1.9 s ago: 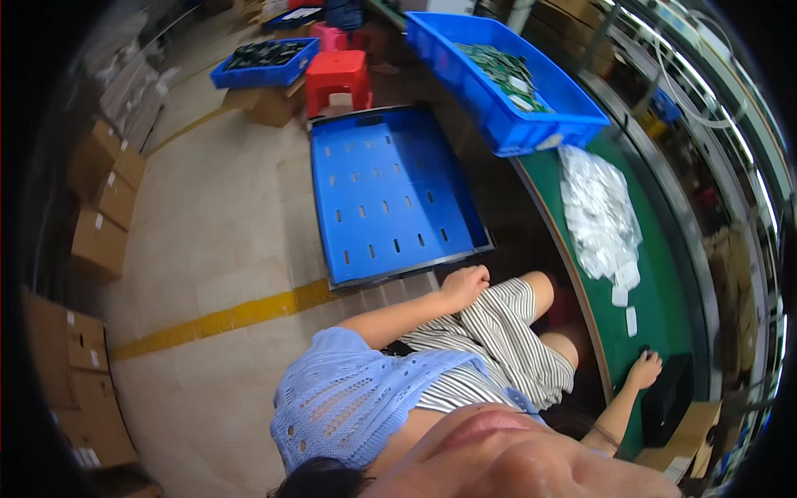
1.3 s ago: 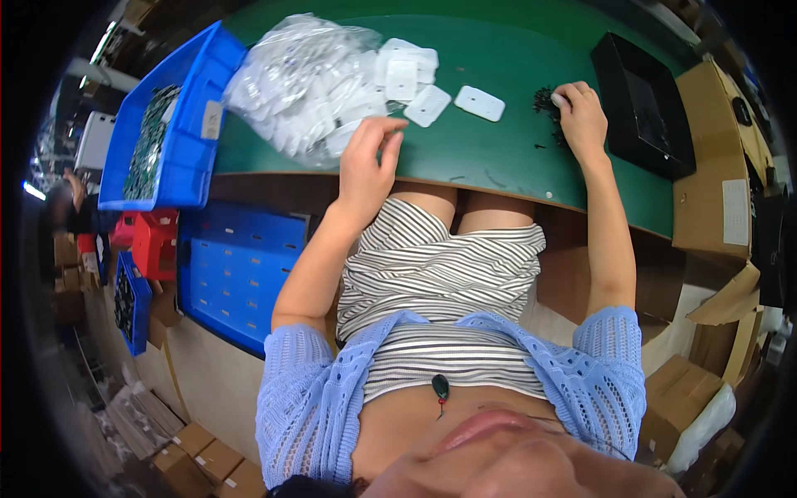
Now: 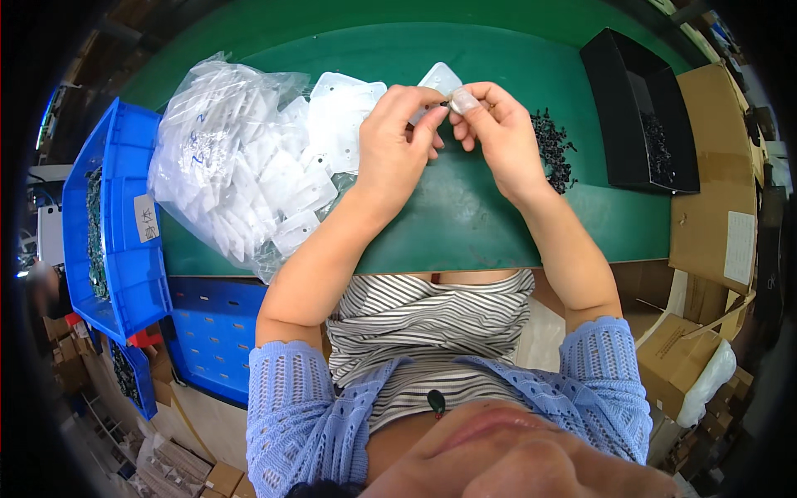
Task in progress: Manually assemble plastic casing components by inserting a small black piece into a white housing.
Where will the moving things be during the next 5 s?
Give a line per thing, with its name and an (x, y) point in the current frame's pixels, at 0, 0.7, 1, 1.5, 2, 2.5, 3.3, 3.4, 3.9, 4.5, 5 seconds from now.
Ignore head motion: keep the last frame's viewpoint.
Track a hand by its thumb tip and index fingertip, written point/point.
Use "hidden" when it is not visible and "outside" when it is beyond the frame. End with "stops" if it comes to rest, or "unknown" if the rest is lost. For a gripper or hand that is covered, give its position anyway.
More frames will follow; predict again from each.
white plastic housing: (437, 85) (444, 95) (450, 97) (443, 100) (457, 120) (457, 128) (376, 226) (308, 287) (261, 341) hidden hidden
white plastic housing: (347, 132) (347, 132) (347, 132) (347, 132) (347, 132) (347, 132) (347, 132) (347, 132) (347, 132) (347, 132) (366, 104)
small black piece: (445, 103) (451, 109) (445, 110) (443, 112) (453, 123) (453, 128) (370, 224) (302, 285) hidden hidden hidden
left hand: (443, 109)/(440, 98) (441, 116)/(435, 110) (444, 119)/(441, 113) (439, 117)/(433, 115) (451, 126)/(446, 128) (448, 125)/(444, 129) (338, 206)/(353, 200) (281, 273)/(294, 266) (249, 338)/(250, 342) (331, 252)/(323, 234) (364, 121)/(344, 102)
right hand: (459, 97)/(450, 100) (463, 113)/(472, 108) (459, 110)/(467, 108) (447, 120)/(458, 112) (464, 125)/(469, 111) (466, 132)/(461, 122) (542, 111)/(524, 91) (569, 139)/(557, 120) (536, 191)/(539, 188) (491, 127)/(481, 118) (458, 95)/(456, 74)

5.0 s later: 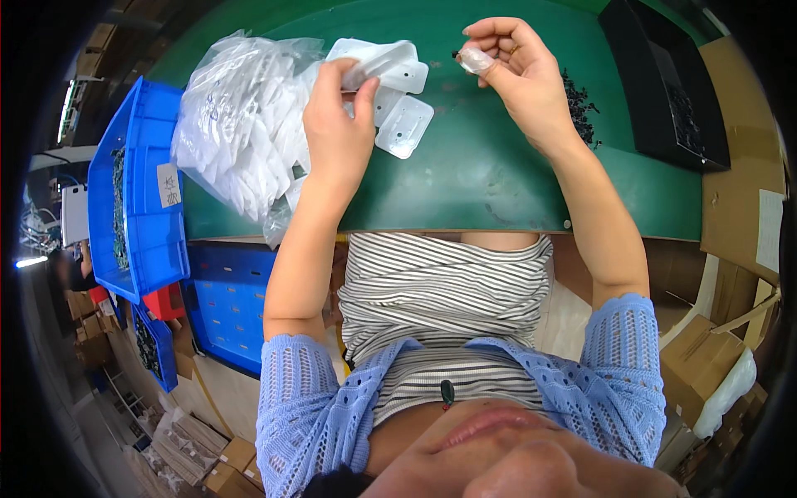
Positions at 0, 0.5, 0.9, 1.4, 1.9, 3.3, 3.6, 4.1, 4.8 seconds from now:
white plastic housing: (380, 63) (468, 90) (463, 94) (459, 58) (459, 56) (470, 73) (475, 80) (307, 246) (289, 297)
small black piece: (456, 56) (468, 59) (459, 63) (460, 64) (460, 65) (457, 71) (461, 77) (300, 246) hidden
left hand: (379, 80)/(358, 63) (464, 66)/(461, 58) (453, 69)/(448, 61) (445, 70)/(446, 64) (455, 69)/(452, 72) (438, 59)/(449, 61) (445, 65)/(456, 64) (283, 245)/(284, 240) (277, 298)/(273, 302)
right hand: (470, 51)/(468, 32) (479, 58)/(482, 38) (475, 67)/(475, 54) (478, 75)/(484, 67) (462, 72)/(471, 72) (477, 79)/(469, 72) (473, 84)/(474, 81) (536, 22)/(517, 21) (559, 144)/(563, 136)

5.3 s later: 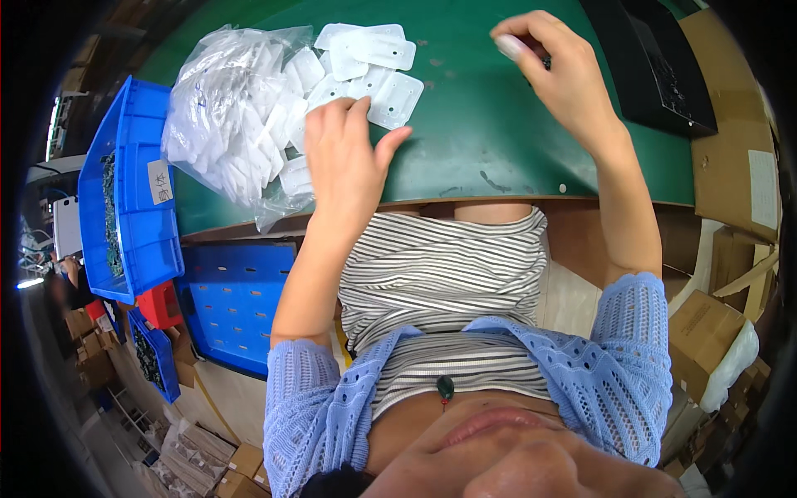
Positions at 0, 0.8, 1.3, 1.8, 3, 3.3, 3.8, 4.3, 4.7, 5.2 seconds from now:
white plastic housing: (396, 100) (451, 4) (456, 14) (464, 15) (456, 43) (324, 230) (295, 292) hidden hidden hidden
white plastic housing: (387, 51) (387, 51) (387, 51) (387, 51) (387, 51) (387, 51) (387, 51) (387, 51) (413, 43) (461, 34)
small black piece: hidden (460, 31) (458, 35) (456, 39) (437, 49) (314, 232) hidden hidden hidden hidden
left hand: (400, 135)/(372, 102) (457, 38)/(454, 30) (449, 39)/(443, 30) (456, 44)/(453, 43) (414, 44)/(425, 43) (292, 224)/(295, 222) (284, 289)/(286, 293) (322, 260)/(317, 263) (405, 43)/(419, 19) (454, 32)/(451, 13)
right hand: (513, 44)/(506, 32) (475, 27)/(471, 32) (474, 40)/(478, 36) (470, 46)/(479, 42) (484, 42)/(473, 26) (536, 2)/(530, 3) (548, 64)/(552, 52) (533, 33)/(539, 31) (487, 35)/(488, 36) (492, 24)/(495, 25)

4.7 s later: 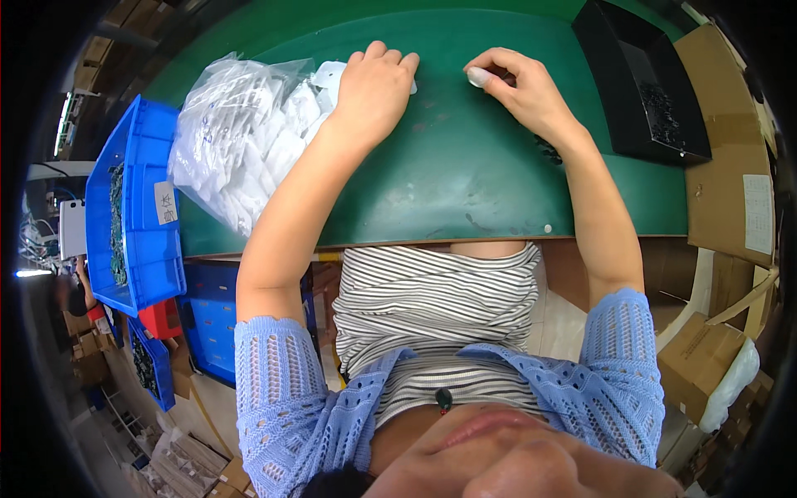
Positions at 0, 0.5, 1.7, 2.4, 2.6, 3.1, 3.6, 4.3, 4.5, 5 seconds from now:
white plastic housing: (405, 82) (446, 82) (463, 73) (471, 91) (472, 96) (380, 189) (287, 316) hidden hidden hidden
white plastic housing: (352, 99) (352, 99) (352, 99) (352, 99) (352, 99) (352, 99) (352, 99) (352, 99) (351, 100) (442, 61)
white plastic housing: (383, 112) (383, 112) (383, 112) (383, 112) (383, 112) (383, 112) (383, 112) (383, 112) (383, 112) (406, 148)
small black piece: hidden (468, 62) (457, 79) (464, 92) (466, 96) (370, 186) hidden hidden hidden hidden
left hand: (399, 79)/(413, 55) (444, 70)/(441, 51) (457, 83)/(452, 81) (462, 92)/(456, 94) (461, 95)/(459, 96) (341, 175)/(341, 168) (273, 311)/(274, 315) (288, 228)/(285, 215) (349, 93)/(339, 72) (433, 63)/(433, 43)
right hand: (478, 72)/(479, 71) (480, 62)/(484, 62) (469, 84)/(477, 86) (479, 96)/(482, 80) (483, 100)/(485, 88) (538, 38)/(533, 36) (519, 95)/(524, 89) (510, 76)/(511, 74) (498, 75)/(491, 66) (494, 59)/(491, 50)

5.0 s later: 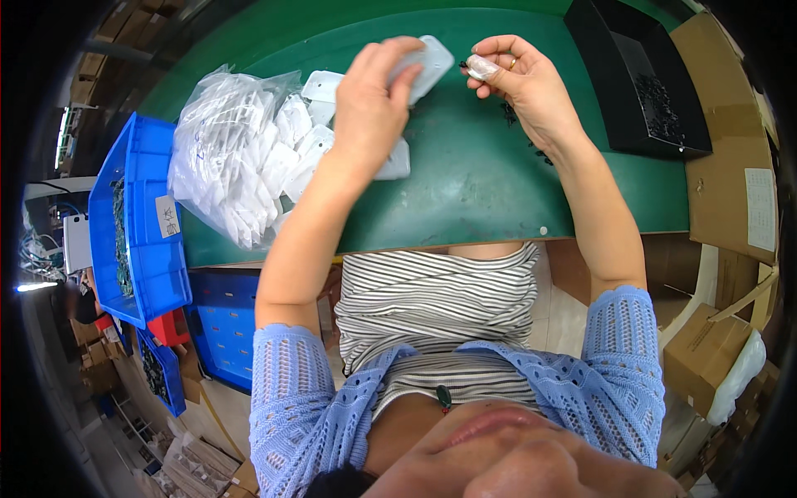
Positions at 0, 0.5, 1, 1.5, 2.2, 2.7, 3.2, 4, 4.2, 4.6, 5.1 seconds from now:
white plastic housing: (423, 67) (448, 70) (443, 89) (453, 73) (446, 74) (459, 92) (455, 91) (444, 91) (447, 91) (454, 95) (434, 71)
white plastic housing: (391, 159) (404, 187) stops
small black piece: (463, 63) (456, 78) (447, 81) (451, 83) (446, 88) (455, 95) (452, 94) (443, 92) (445, 92) (441, 85) (436, 75)
left hand: (415, 70)/(414, 49) (448, 81)/(450, 73) (443, 84)/(444, 77) (441, 85)/(444, 84) (441, 87)/(433, 87) (452, 94)/(445, 94) (444, 90)/(441, 94) (439, 82)/(433, 91) (438, 82)/(432, 91) (447, 89)/(439, 95) (426, 70)/(421, 77)
right hand: (476, 62)/(474, 52) (466, 75)/(466, 64) (462, 86)/(464, 76) (465, 84)/(472, 84) (459, 87)/(470, 83) (464, 101)/(469, 89) (471, 94)/(463, 86) (458, 84)/(453, 89) (458, 89)/(451, 92) (454, 101)/(459, 98) (457, 81)/(456, 62)

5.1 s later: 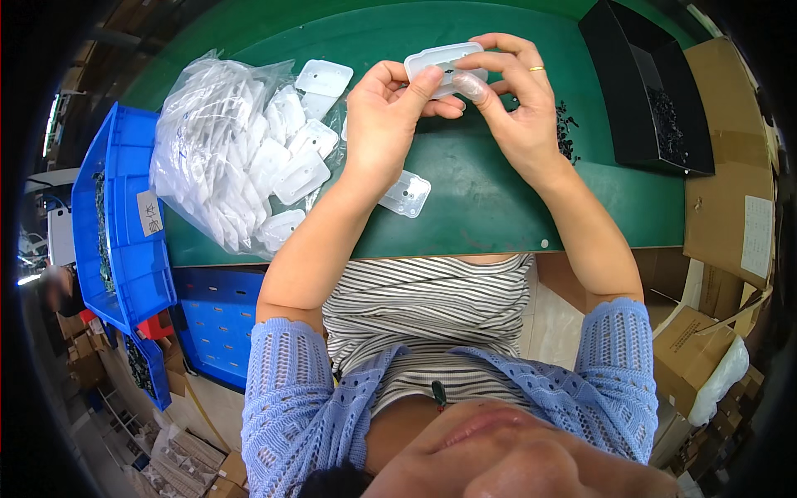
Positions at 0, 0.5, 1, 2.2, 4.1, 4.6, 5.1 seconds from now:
white plastic housing: (445, 68) (437, 72) (438, 110) stops
white plastic housing: (405, 193) (405, 193) (405, 193) (405, 193) (405, 193) (405, 193) (395, 175)
left hand: (436, 66)/(428, 73) (438, 68)/(426, 73) (465, 95)/(443, 61) (454, 92)/(446, 87) (439, 365)/(433, 354) (489, 272)/(501, 255) (378, 188)/(383, 150)
right hand: (468, 80)/(469, 60) (458, 83)/(468, 55) (477, 73)/(475, 38) (468, 76)/(422, 76) (507, 304)/(494, 276) (519, 161)/(516, 146) (493, 84)/(498, 74)

